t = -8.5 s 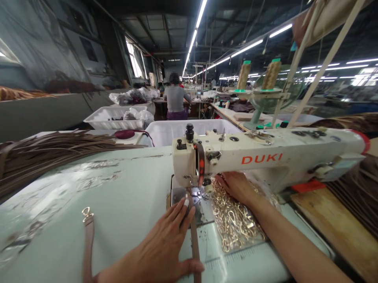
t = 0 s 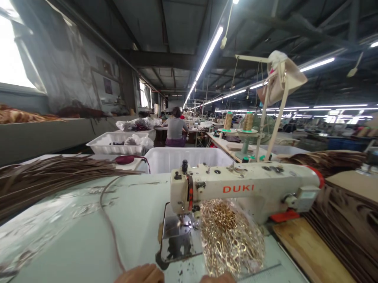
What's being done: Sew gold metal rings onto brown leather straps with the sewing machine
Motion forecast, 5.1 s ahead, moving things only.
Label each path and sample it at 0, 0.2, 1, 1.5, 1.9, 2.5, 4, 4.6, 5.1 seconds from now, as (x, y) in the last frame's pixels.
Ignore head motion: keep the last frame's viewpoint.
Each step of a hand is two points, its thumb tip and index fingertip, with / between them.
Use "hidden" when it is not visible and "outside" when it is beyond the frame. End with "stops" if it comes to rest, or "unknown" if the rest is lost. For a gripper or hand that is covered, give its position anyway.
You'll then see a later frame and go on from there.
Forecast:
brown leather strap: hidden hidden (139, 228) (142, 238) (139, 239) (123, 249) (148, 200) (168, 203) (181, 225)
gold metal ring clasp: hidden hidden hidden (190, 265) (180, 274) outside hidden hidden hidden
dark metal thread snips: hidden (224, 240) (214, 257) (205, 271) outside outside hidden hidden hidden

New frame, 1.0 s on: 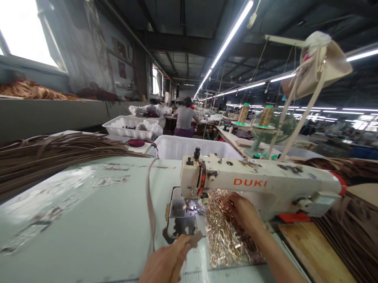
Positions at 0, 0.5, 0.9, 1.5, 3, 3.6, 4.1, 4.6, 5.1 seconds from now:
brown leather strap: (150, 206) (152, 214) (150, 215) (136, 221) (158, 183) (176, 188) (186, 210) (187, 211) (188, 208)
gold metal ring clasp: hidden (196, 246) (186, 252) (183, 273) hidden hidden hidden (187, 219) (187, 218)
dark metal thread snips: (219, 243) (210, 254) (199, 267) (208, 267) hidden hidden hidden hidden hidden
left hand: (184, 250)/(194, 247) (182, 267)/(193, 247) (179, 265)/(187, 235) (172, 282)/outside (181, 223)/(182, 218) (182, 221)/(184, 221) (185, 212)/(188, 214) unknown
right hand: (229, 203)/(227, 206) (201, 251)/(193, 244) (188, 259)/(185, 253) (189, 270)/(182, 279) (190, 224)/(181, 225) (194, 222)/(187, 226) (197, 220)/(190, 216) (198, 217)/(190, 214) (200, 210)/(199, 211)

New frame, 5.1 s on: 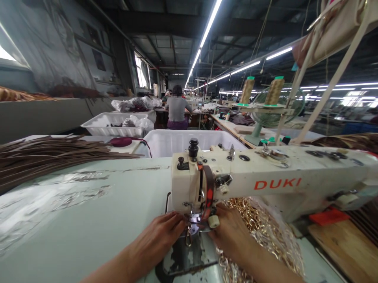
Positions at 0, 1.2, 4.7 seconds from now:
brown leather strap: (189, 223) (174, 167) (155, 190)
gold metal ring clasp: (188, 238) hidden (196, 221)
left hand: (184, 230)/(191, 224) (185, 221)/(185, 223) (184, 226)/(188, 229)
right hand: (205, 223)/(205, 225) (198, 244)/(189, 248) (207, 223)/(192, 220)

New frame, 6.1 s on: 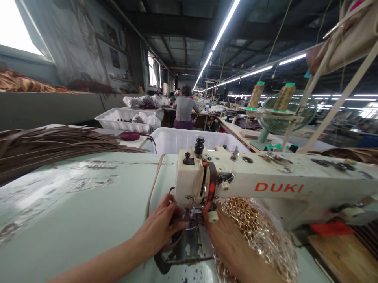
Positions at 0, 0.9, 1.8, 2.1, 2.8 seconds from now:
brown leather strap: (152, 189) (155, 187) (144, 204) (147, 202) (143, 207)
left hand: (183, 220)/(181, 215) (176, 228)/(176, 231) (182, 242)/(192, 226) (183, 244)/(192, 226) (187, 269)/(193, 234)

